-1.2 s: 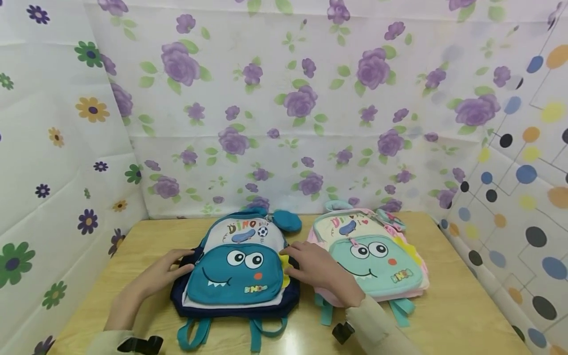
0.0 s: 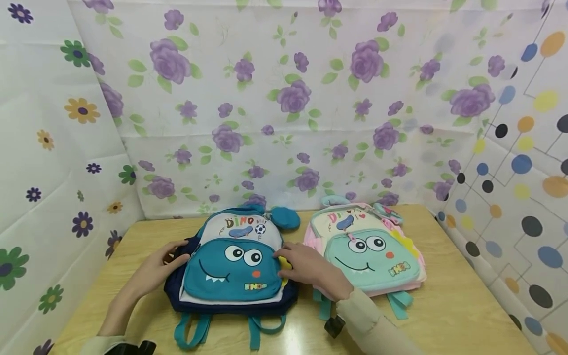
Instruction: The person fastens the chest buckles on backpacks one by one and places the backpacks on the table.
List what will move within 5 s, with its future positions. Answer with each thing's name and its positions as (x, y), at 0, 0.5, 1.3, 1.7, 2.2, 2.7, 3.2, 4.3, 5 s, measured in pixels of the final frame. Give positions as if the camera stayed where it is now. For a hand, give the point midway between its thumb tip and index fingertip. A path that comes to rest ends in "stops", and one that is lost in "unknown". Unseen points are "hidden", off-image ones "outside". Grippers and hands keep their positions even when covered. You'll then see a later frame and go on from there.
navy and teal dinosaur backpack: (234, 262) (229, 258) (218, 248) (218, 245) (215, 243) (218, 245) (220, 244) (228, 245) (237, 249)
left hand: (189, 245) (183, 231) (187, 206) (199, 199) (213, 194) (226, 195) (230, 195) (242, 192) (254, 195)
right hand: (272, 263) (268, 264) (254, 267) (247, 267) (235, 269) (235, 269) (248, 254) (264, 219) (263, 219)

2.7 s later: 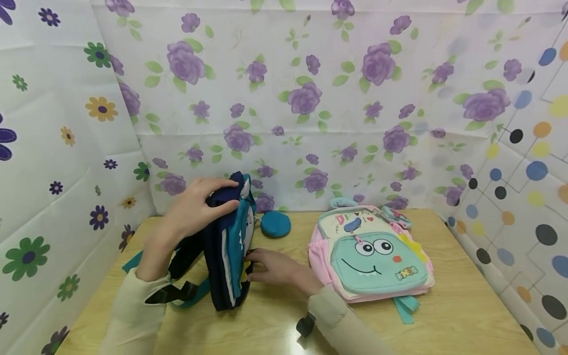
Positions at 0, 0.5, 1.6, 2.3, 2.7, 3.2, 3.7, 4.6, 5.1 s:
navy and teal dinosaur backpack: (227, 242) (230, 241) (237, 242) (246, 246) (250, 246) (260, 246) (266, 245) (269, 246) (272, 246)
left hand: (236, 194) (240, 193) (251, 191) (264, 195) (274, 198) (288, 204) (295, 207) (234, 222) (228, 230)
right hand: (243, 266) (256, 252) (273, 218) (272, 218) (275, 220) (286, 224) (294, 226) (301, 223) (306, 223)

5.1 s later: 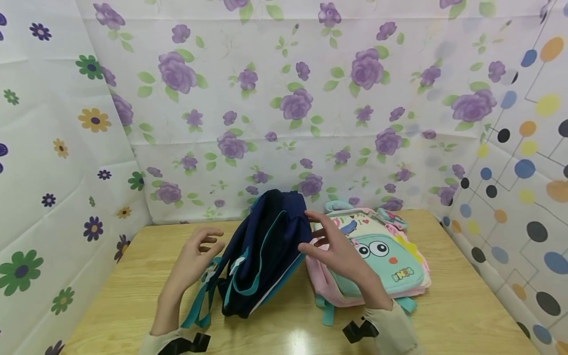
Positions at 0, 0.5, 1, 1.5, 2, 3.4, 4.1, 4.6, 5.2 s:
navy and teal dinosaur backpack: (266, 251) (268, 253) (273, 255) (269, 259) (262, 262) (251, 266) stops
left hand: (223, 236) (226, 248) (232, 253) (231, 253) (228, 253) (215, 250) (207, 250) (207, 257) (199, 270)
right hand: (300, 227) (309, 226) (317, 229) (314, 242) (310, 257) (304, 262) (283, 257) (268, 254) (251, 258)

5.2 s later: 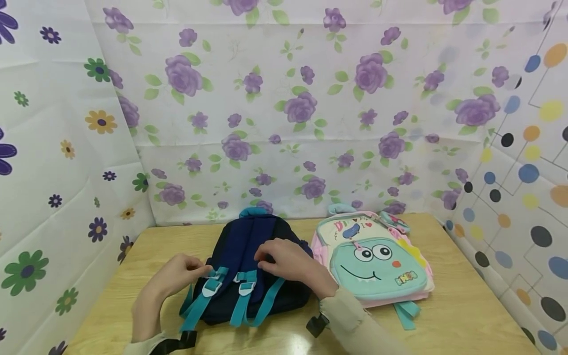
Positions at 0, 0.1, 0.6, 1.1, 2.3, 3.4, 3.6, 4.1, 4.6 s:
left hand: (202, 272) (203, 272) (205, 264) (210, 267) (209, 269) (232, 257) (235, 259) (233, 270) (239, 268)
right hand: (255, 260) (253, 261) (243, 267) (239, 274) (247, 273) (263, 254) (265, 252) (266, 250) (262, 259)

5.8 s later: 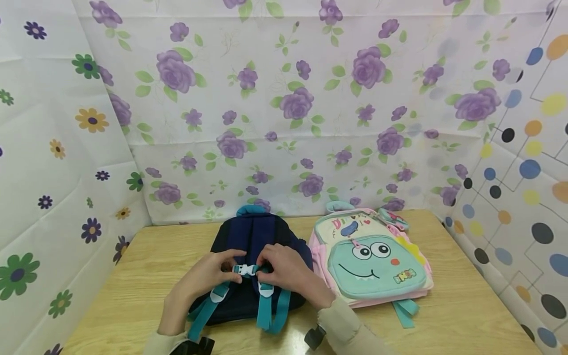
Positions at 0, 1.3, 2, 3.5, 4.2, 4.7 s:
left hand: (243, 264) (264, 270) (289, 273) (332, 275) (340, 281) (348, 280)
right hand: (256, 266) (289, 256) (313, 250) (373, 235) (398, 235) (406, 240)

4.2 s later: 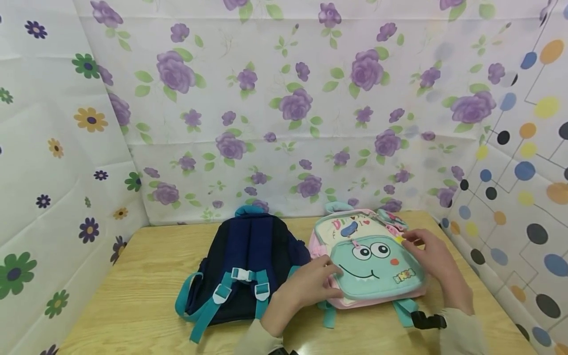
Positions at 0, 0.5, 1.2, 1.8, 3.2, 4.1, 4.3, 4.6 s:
pink and mint dinosaur backpack: (367, 257) (373, 256) (375, 256) (376, 253) (383, 240) (385, 236) stops
left hand: (338, 281) (346, 280) (348, 280) (346, 280) (346, 280) (351, 283) (353, 282) (357, 276)
right hand: (395, 236) (403, 241) (403, 245) (408, 237) (423, 214) (414, 212) (411, 211) (410, 207)

